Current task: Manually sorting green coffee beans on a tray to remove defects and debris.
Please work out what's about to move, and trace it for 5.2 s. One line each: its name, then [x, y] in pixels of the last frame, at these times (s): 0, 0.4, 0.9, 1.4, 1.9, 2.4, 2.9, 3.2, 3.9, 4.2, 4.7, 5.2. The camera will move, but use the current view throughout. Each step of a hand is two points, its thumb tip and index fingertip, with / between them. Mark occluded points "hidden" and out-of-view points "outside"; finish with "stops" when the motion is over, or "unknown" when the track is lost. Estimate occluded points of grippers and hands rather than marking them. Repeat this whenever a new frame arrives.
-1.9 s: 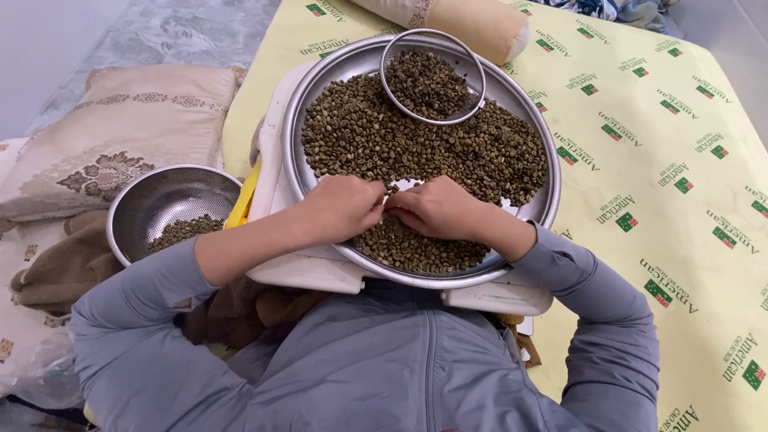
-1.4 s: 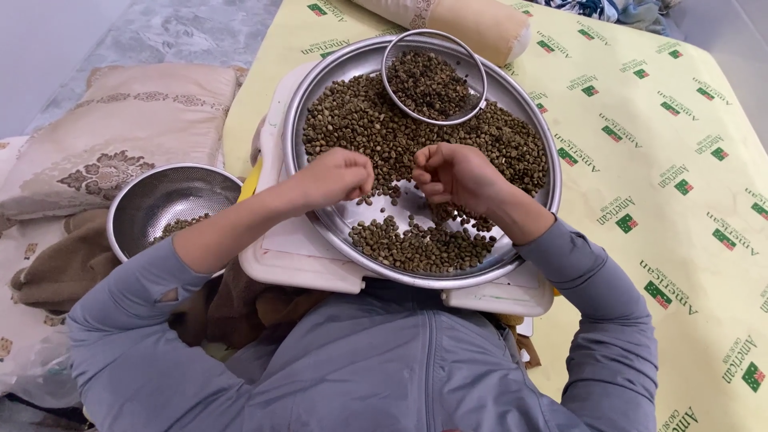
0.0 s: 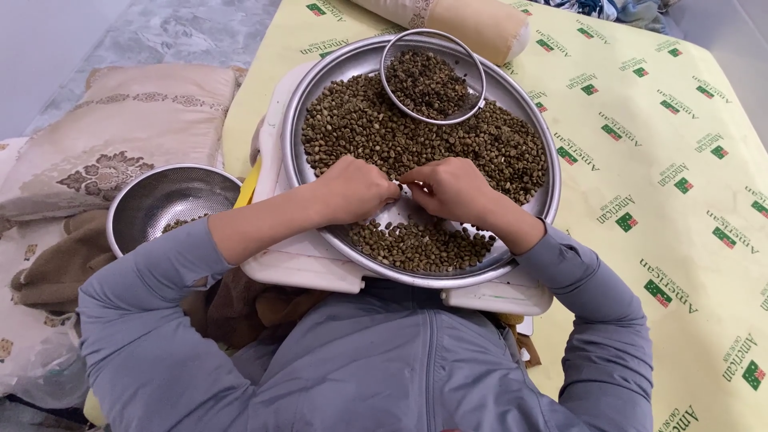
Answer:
left hand: [381, 196]/[390, 194] [393, 195]/[391, 192] [381, 193]/[388, 197] [384, 194]/[384, 191] [369, 148]/[375, 149] [341, 178]/[340, 178] [348, 199]/[360, 198] [350, 211]/[365, 213] [357, 200]/[355, 197] [363, 205]/[356, 207] [359, 199]/[355, 197] [373, 214]/[371, 216]
right hand: [417, 186]/[407, 180] [420, 192]/[411, 187] [421, 192]/[409, 186] [439, 204]/[425, 201] [440, 223]/[432, 224] [412, 187]/[395, 181] [405, 193]/[380, 184] [403, 204]/[383, 205] [388, 191]/[376, 186] [383, 192]/[375, 185] [389, 190]/[384, 183] [390, 189]/[384, 182]

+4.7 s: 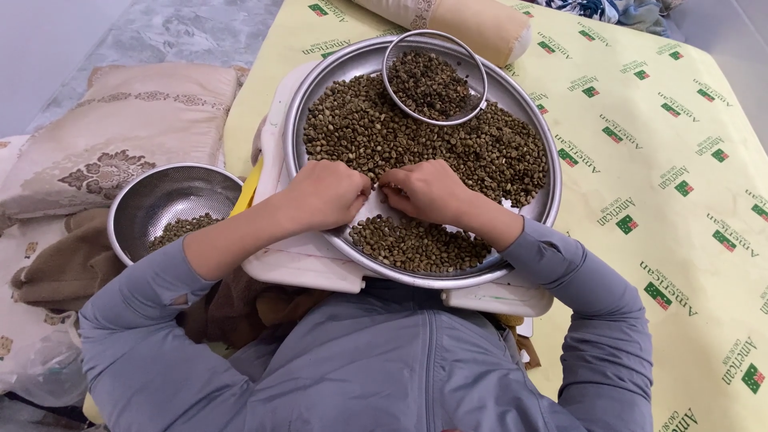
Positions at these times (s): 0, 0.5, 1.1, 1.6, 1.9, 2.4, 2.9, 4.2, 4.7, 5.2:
handful of defective coffee beans: hidden hidden [348, 175] hidden hidden hidden hidden hidden hidden [345, 148]
left hand: [360, 198]/[355, 197] [374, 214]/[372, 215] [364, 170]/[360, 173] [369, 201]/[377, 203] [375, 196]/[387, 194] [377, 203]/[390, 208] [385, 180]/[389, 177] [383, 189]/[377, 180] [373, 134]/[371, 142] [355, 131]/[356, 126]
right hand: [390, 190]/[384, 183] [391, 189]/[385, 182] [431, 126]/[424, 130] [424, 197]/[413, 193] [426, 195]/[405, 188] [424, 194]/[415, 194] [413, 194]/[412, 188] [415, 187]/[406, 176] [413, 193]/[404, 187] [406, 182]/[404, 184]

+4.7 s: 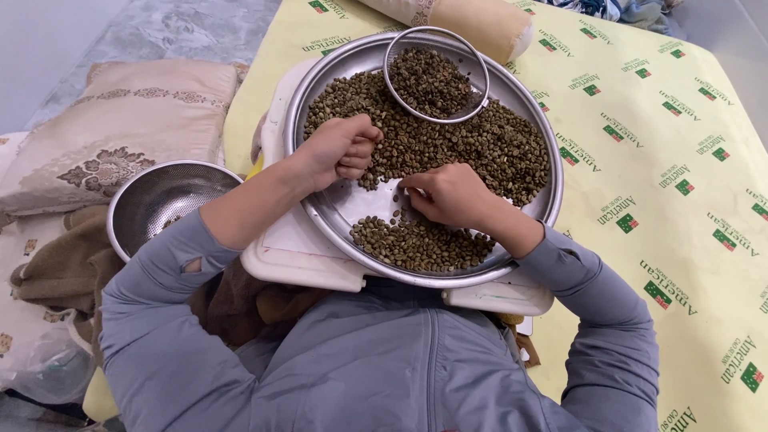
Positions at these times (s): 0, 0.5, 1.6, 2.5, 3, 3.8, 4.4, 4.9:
left hand: [372, 132]/[371, 140] [354, 129]/[356, 125] [388, 202]/[388, 200] [380, 156]/[374, 164] [367, 176]/[362, 191] [366, 192]/[370, 186] [370, 176]/[374, 179] [341, 139]/[349, 141]
right hand: [413, 192]/[403, 186] [406, 181]/[403, 183] [421, 165]/[407, 164] [401, 172]/[392, 163] [403, 184]/[383, 177] [388, 195]/[383, 188] [399, 177]/[393, 175] [423, 156]/[409, 145]

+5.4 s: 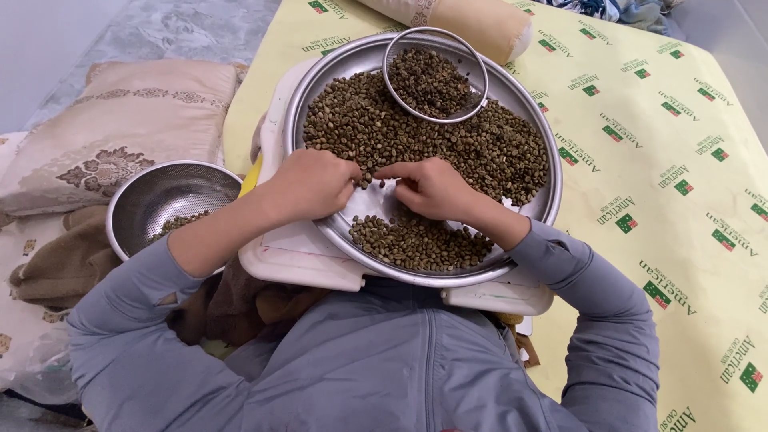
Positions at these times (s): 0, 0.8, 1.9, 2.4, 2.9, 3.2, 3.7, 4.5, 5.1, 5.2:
left hand: [343, 182]/[348, 183] [345, 193]/[361, 196] [346, 188]/[361, 185] [351, 187]/[368, 182] [355, 184]/[370, 179] [355, 182]/[372, 176] [354, 189]/[370, 182] [357, 197]/[362, 193] [376, 197]/[369, 196] [377, 198]/[372, 194]
right hand: [403, 190]/[380, 177] [409, 188]/[393, 189] [409, 191]/[381, 176] [412, 190]/[388, 177] [406, 195]/[385, 179] [410, 188]/[393, 180] [408, 192]/[391, 177] [398, 200]/[386, 187] [396, 201]/[395, 196] [394, 200]/[399, 197]

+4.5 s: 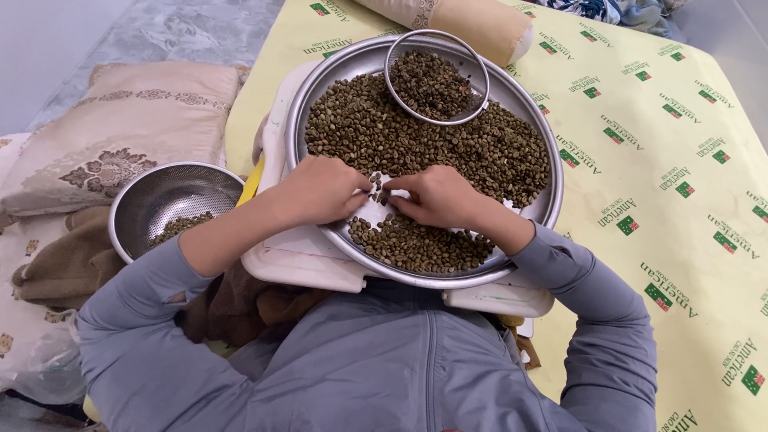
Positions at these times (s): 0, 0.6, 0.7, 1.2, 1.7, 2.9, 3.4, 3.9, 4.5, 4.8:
handful of defective coffee beans: hidden hidden hidden hidden [343, 150] [334, 173] hidden hidden hidden [317, 144]
left hand: [357, 197]/[363, 193] [376, 197]/[370, 195] [378, 198]/[372, 194] [383, 179]/[376, 182] [357, 132]/[362, 139] [360, 135]/[355, 174] [360, 191]/[360, 189] [368, 191]/[363, 193] [351, 130]/[348, 136] [331, 127]/[335, 137]
right hand: [399, 200]/[386, 187] [396, 201]/[396, 196] [394, 200]/[400, 197] [400, 179]/[395, 175] [429, 155]/[408, 154] [424, 158]/[417, 164] [395, 194]/[390, 189] [391, 193]/[392, 191] [428, 144]/[419, 141] [426, 158]/[424, 158]

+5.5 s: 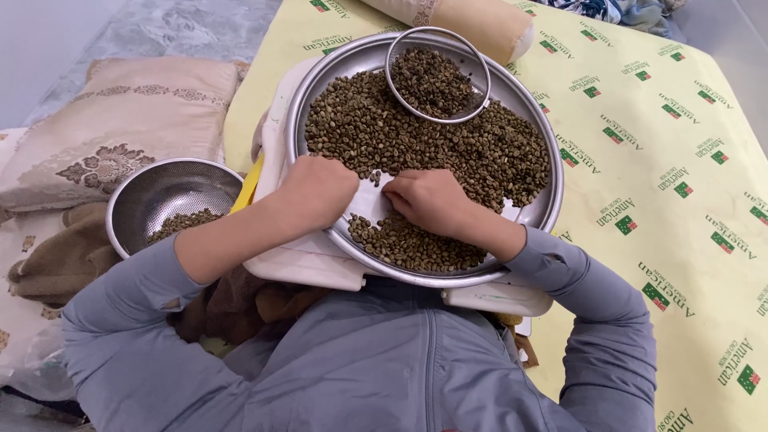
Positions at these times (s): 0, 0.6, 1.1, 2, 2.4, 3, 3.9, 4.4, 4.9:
handful of defective coffee beans: hidden hidden hidden hidden [345, 167] hidden hidden [441, 62] [431, 78]
handful of defective coffee beans: [431, 166] [427, 168] hidden hidden hidden hidden hidden [460, 63] [455, 81]
left hand: [338, 188]/[331, 195] [348, 206]/[341, 209] [351, 210]/[345, 210] [359, 199]/[351, 200] [366, 163]/[356, 163] [376, 204]/[388, 206] [398, 175]/[395, 185] [450, 50]/[462, 56] [428, 43]/[466, 31]
right hand: [393, 194]/[390, 190] [422, 153]/[419, 157] [416, 170]/[403, 179] [414, 191]/[399, 191] [424, 221]/[404, 221] [431, 199]/[418, 193] [424, 213]/[424, 205] [466, 41]/[455, 49] [478, 19]/[446, 23]

